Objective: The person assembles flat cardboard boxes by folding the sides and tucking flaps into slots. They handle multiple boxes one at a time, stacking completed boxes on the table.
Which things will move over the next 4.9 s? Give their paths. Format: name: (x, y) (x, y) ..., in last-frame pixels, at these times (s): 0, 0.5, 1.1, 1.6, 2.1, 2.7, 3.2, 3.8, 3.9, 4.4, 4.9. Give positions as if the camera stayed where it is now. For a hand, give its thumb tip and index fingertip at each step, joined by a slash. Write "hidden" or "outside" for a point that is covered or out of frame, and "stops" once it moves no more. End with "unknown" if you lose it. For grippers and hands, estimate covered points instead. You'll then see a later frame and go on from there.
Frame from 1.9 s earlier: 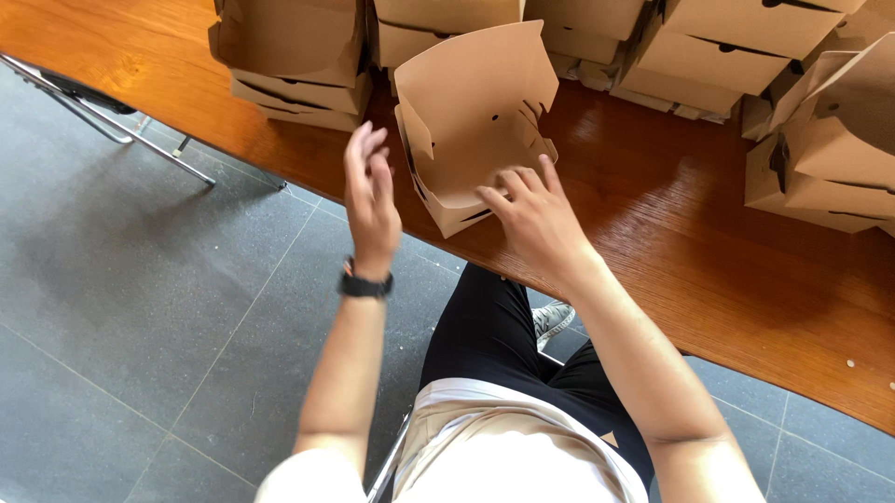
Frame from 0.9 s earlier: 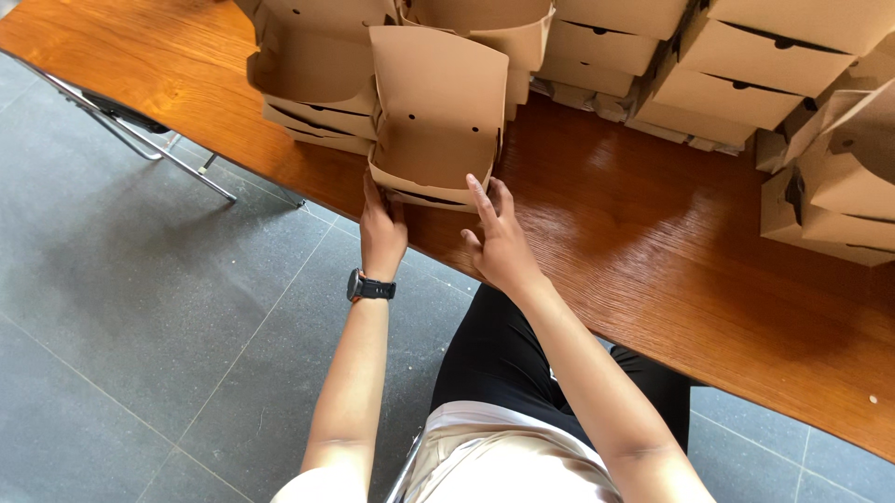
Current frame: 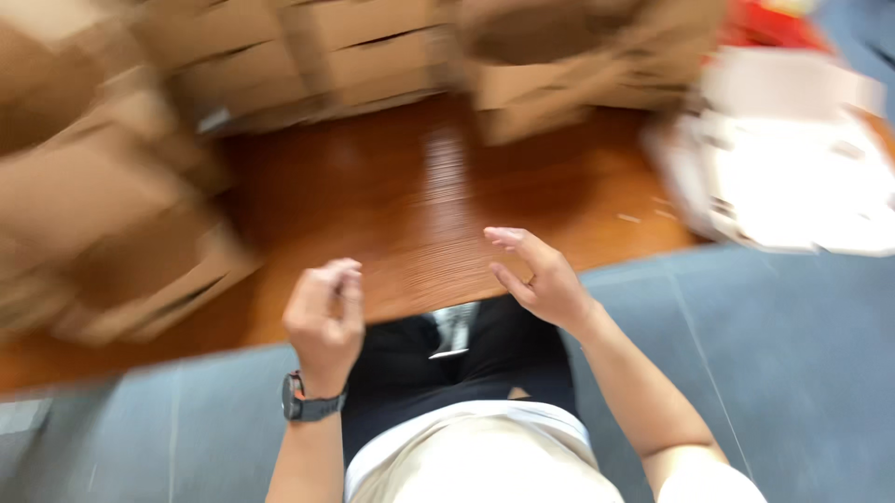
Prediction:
foldable brown cardboard box: (797, 161) (797, 161) (780, 132) (791, 130) (790, 126) (727, 98) (408, 220) (396, 224) (397, 222) (391, 221) (390, 226)
left hand: (351, 272)/(358, 266) (724, 181)/(743, 170) (704, 175)/(708, 161) (736, 148)/(757, 125) (742, 139)/(745, 111) (641, 125)/(641, 93) (346, 269)/(337, 254) (467, 214)/(447, 226) (475, 213)/(450, 228) (443, 229)/(438, 229) (449, 246)/(448, 245)
right hand: (489, 269)/(487, 232) outside (841, 160)/(866, 153) (842, 159)/(871, 143) (846, 157)/(881, 139) (799, 151)/(802, 141) (496, 229)/(491, 225) (476, 214)/(466, 215) (481, 218)/(469, 232) (480, 288)/(491, 281) (473, 240)/(469, 237)

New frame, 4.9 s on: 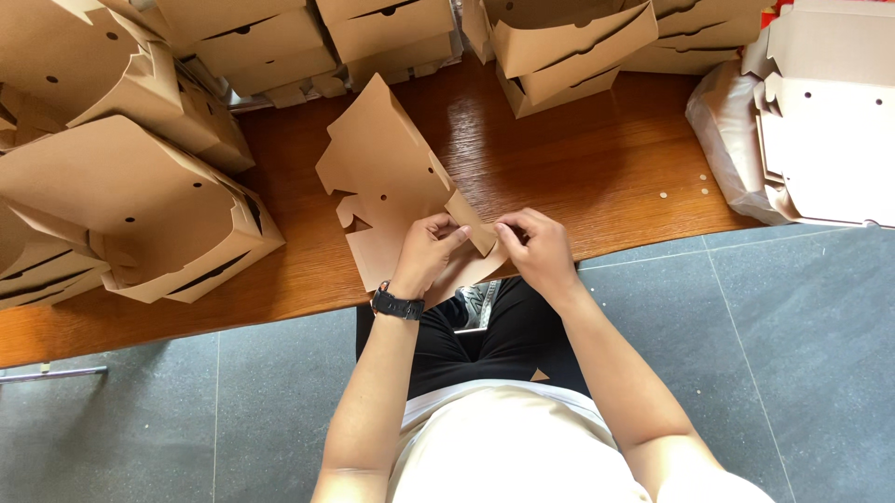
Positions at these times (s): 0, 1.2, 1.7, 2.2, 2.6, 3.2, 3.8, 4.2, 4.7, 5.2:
foldable brown cardboard box: (413, 207) (411, 198) (412, 199) (413, 197) (415, 198) (430, 213) (417, 210) (416, 212) (413, 209) (419, 248)
left hand: (472, 230)/(470, 230) (471, 239)/(477, 225) (480, 225)/(483, 220) (475, 226)/(478, 223) (444, 246)/(470, 240) (426, 304)/(431, 280) (446, 249)/(450, 248) (466, 250)/(452, 237) (451, 242)/(455, 225) (480, 246)/(481, 246)
right hand: (497, 226)/(492, 223) (485, 223)/(486, 226) (483, 220)/(486, 221) (479, 204)/(488, 208) (488, 208)/(499, 209) (492, 200)/(494, 180) (521, 265)/(510, 258) (518, 253)/(508, 253) (524, 252)/(531, 239) (500, 237)/(502, 248)

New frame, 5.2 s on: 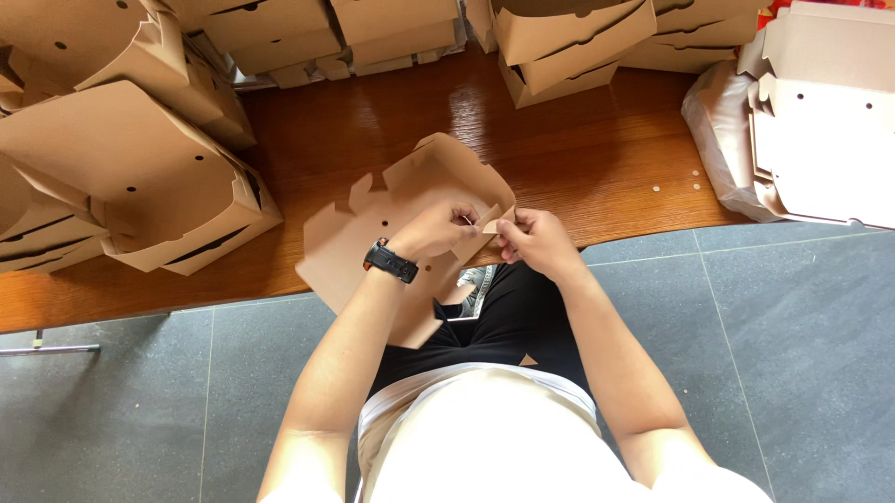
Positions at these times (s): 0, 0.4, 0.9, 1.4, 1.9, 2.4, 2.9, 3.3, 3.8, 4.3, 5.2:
foldable brown cardboard box: (417, 231) (419, 240) (424, 249) (428, 256) (431, 248) (436, 237) (441, 234) (438, 233) stops
left hand: (477, 232)/(478, 232) (473, 227)/(488, 220) (488, 220)/(495, 220) (481, 213)/(482, 206) (488, 211)/(495, 211) (484, 192)/(485, 195) (475, 215)/(478, 206) (480, 215)/(482, 205) (480, 215)/(480, 207) (473, 225)/(479, 217) (475, 225)/(483, 216)
right hand: (497, 223)/(499, 234) (498, 221)/(498, 232) (500, 217)/(500, 236) (492, 214)/(497, 234) (494, 222)/(498, 228) (506, 266)/(515, 267) (507, 224)/(503, 222) (501, 228)/(496, 228) (500, 226)/(496, 228) (498, 227)/(497, 230) (500, 237)/(500, 241)

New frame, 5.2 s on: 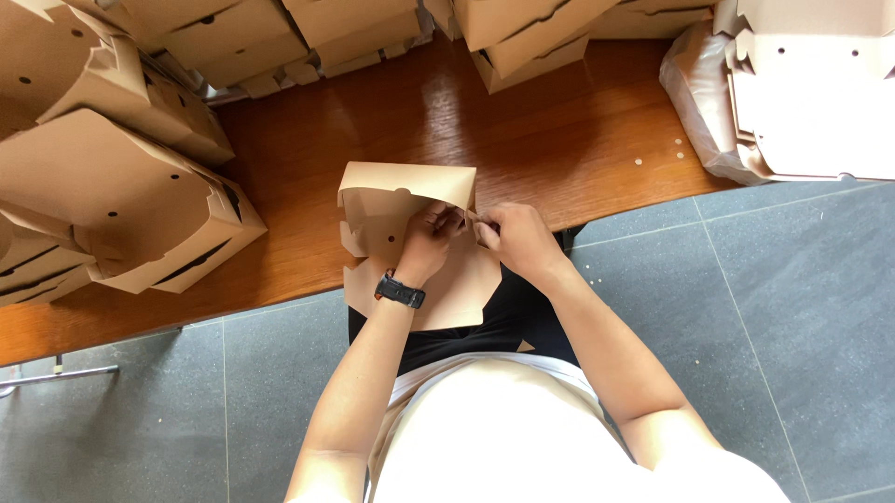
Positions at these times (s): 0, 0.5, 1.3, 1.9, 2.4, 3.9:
foldable brown cardboard box: (417, 232) (415, 232) (424, 237) (409, 213) (379, 184) (357, 174)
left hand: (458, 216)/(465, 207) (464, 220)/(458, 205) (408, 262)/(423, 256) (351, 264)/(356, 264) (409, 239)/(409, 247) (415, 183)/(418, 171)
right hand: (480, 226)/(482, 230) (478, 223)/(480, 225) (476, 208)/(479, 210) (480, 146)/(472, 140) (447, 220)/(448, 215) (420, 169)/(429, 182)

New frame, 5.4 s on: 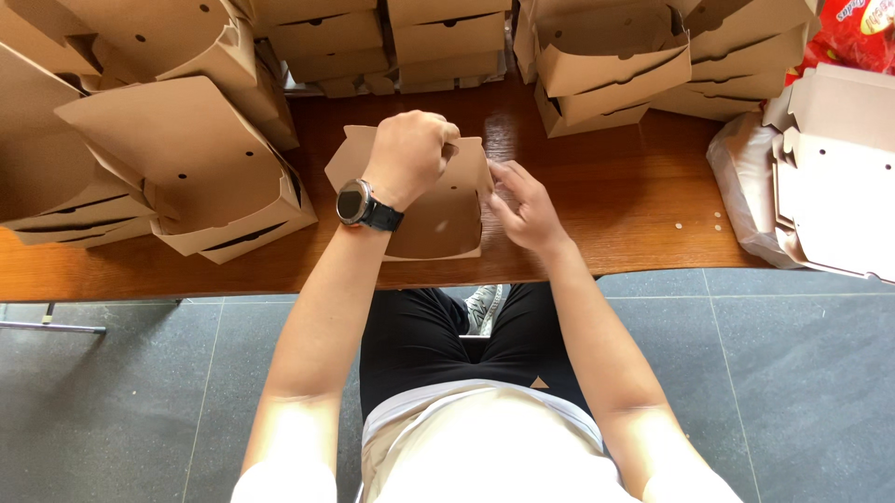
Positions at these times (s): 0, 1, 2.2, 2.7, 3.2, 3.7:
foldable brown cardboard box: (420, 198) (428, 209) (435, 227) (444, 228) (454, 225) (453, 231)
left hand: (449, 146)/(443, 157) (468, 185)/(471, 175) (456, 158)/(475, 138) (448, 152)/(465, 115) (361, 218)/(371, 200) (396, 206)/(402, 201)
right hand: (486, 194)/(480, 162) (487, 170)/(494, 178) (468, 227)/(484, 170) (503, 187)/(490, 205) (524, 172)/(505, 184) (511, 186)/(497, 197)

